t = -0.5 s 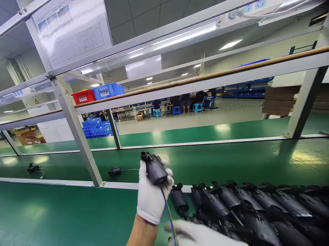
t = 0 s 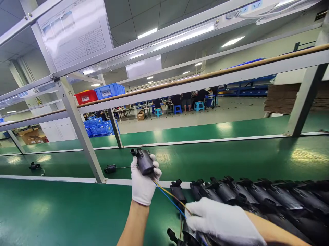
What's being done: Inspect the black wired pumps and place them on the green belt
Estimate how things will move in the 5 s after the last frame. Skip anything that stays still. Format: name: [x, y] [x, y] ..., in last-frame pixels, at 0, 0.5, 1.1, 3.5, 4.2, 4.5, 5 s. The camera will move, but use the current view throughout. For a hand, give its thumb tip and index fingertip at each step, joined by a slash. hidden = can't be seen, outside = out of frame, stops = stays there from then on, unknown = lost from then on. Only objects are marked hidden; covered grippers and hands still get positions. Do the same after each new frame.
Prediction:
black wired pump: [144, 162] [164, 186] [185, 194] [200, 169] stops
black wired pump: hidden hidden hidden [229, 193] [234, 223] [210, 219] [204, 215]
left hand: [138, 155]/[149, 154] [150, 175]/[175, 177] [192, 208]/[155, 171] [159, 198]/[156, 191] [218, 200]/outside [192, 198]/[252, 234] [236, 240]/[204, 199]
right hand: [190, 223]/[199, 230] [195, 225]/[203, 237] [207, 197]/[196, 212] [218, 180]/[225, 179] [224, 197]/[224, 194] [237, 189]/[229, 198] [265, 222]/[249, 238]

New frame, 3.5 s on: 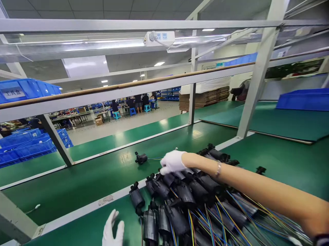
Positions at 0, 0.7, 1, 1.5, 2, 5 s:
black wired pump: [169, 178] outside outside outside outside [171, 169]
left hand: [116, 216]/[114, 208] [158, 203]/[200, 223] [137, 216]/[182, 226] [174, 239]/[148, 207] [173, 234]/[142, 204] [157, 221]/[158, 215]
right hand: [161, 172]/[165, 169] [160, 203]/[161, 195] [166, 194]/[164, 199] [186, 221]/[181, 231] [177, 212]/[183, 228] [190, 172]/[191, 173]

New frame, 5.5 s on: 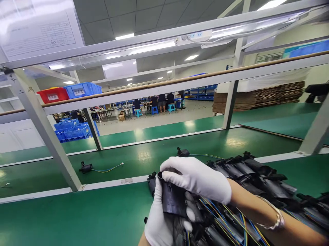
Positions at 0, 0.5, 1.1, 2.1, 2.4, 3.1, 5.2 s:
black wired pump: [173, 195] [158, 202] [162, 199] [144, 181] [134, 176] [130, 173] [138, 177]
left hand: [157, 177]/[191, 201] [142, 187]/[170, 182] [176, 199]/[136, 176] [134, 174]/[145, 169] [130, 172]/[132, 167] [119, 172]/[131, 163] [132, 176]/[136, 168]
right hand: [161, 175]/[160, 174] [168, 186]/[170, 196] [184, 196]/[181, 209] [156, 211]/[158, 214] unknown

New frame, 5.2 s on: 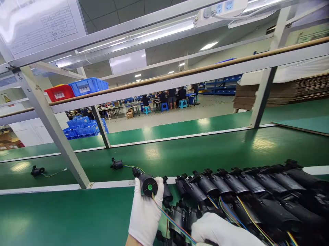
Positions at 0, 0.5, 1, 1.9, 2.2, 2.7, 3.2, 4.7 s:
black wired pump: [147, 184] [146, 184] [158, 200] [184, 206] [183, 204] [181, 203] [182, 204] hidden
left hand: [141, 182]/[145, 172] [138, 176]/[156, 179] [144, 191]/[173, 199] [192, 216]/[169, 189] [190, 213]/[167, 189] [191, 216]/[167, 188] [191, 216]/[168, 188] [138, 204]/[145, 205]

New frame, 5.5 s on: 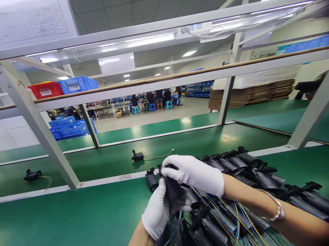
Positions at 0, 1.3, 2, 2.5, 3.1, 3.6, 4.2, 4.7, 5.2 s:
black wired pump: [173, 191] [165, 205] [162, 211] [162, 206] [161, 205] [161, 204] [161, 204] [160, 203] [149, 194]
left hand: [163, 179]/[182, 185] [148, 198]/[176, 215] [143, 200]/[181, 204] [168, 207]/[154, 189] [164, 204]/[151, 187] [163, 204]/[150, 187] [165, 205]/[151, 187] [165, 203]/[149, 188] [140, 190]/[152, 183]
right hand: [164, 168]/[165, 170] [165, 206]/[166, 186] [170, 202]/[170, 194] [184, 188]/[179, 208] [181, 192]/[181, 208] [179, 190]/[180, 208] [180, 192]/[182, 207] [178, 190]/[181, 205] [181, 191]/[176, 210]

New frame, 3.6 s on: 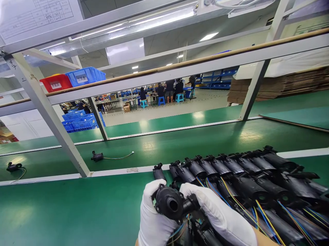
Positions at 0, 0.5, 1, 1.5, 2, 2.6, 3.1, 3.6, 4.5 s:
black wired pump: [170, 202] [170, 202] [170, 201] [158, 190] [152, 187] [169, 197] [169, 197] [188, 208] [152, 143]
left hand: [173, 202]/[159, 184] [174, 202]/[160, 184] [174, 201]/[158, 184] [148, 186]/[161, 180] [142, 179]/[167, 189] [180, 210]/[162, 182] [176, 206]/[161, 182] [160, 205]/[154, 182] [149, 188]/[152, 188]
right hand: [193, 191]/[192, 209] [193, 193]/[194, 208] [191, 190]/[192, 206] [195, 192]/[187, 210] [196, 194]/[187, 211] [194, 192]/[188, 210] [192, 199]/[186, 208] [198, 205]/[193, 207] [146, 140]/[148, 138]

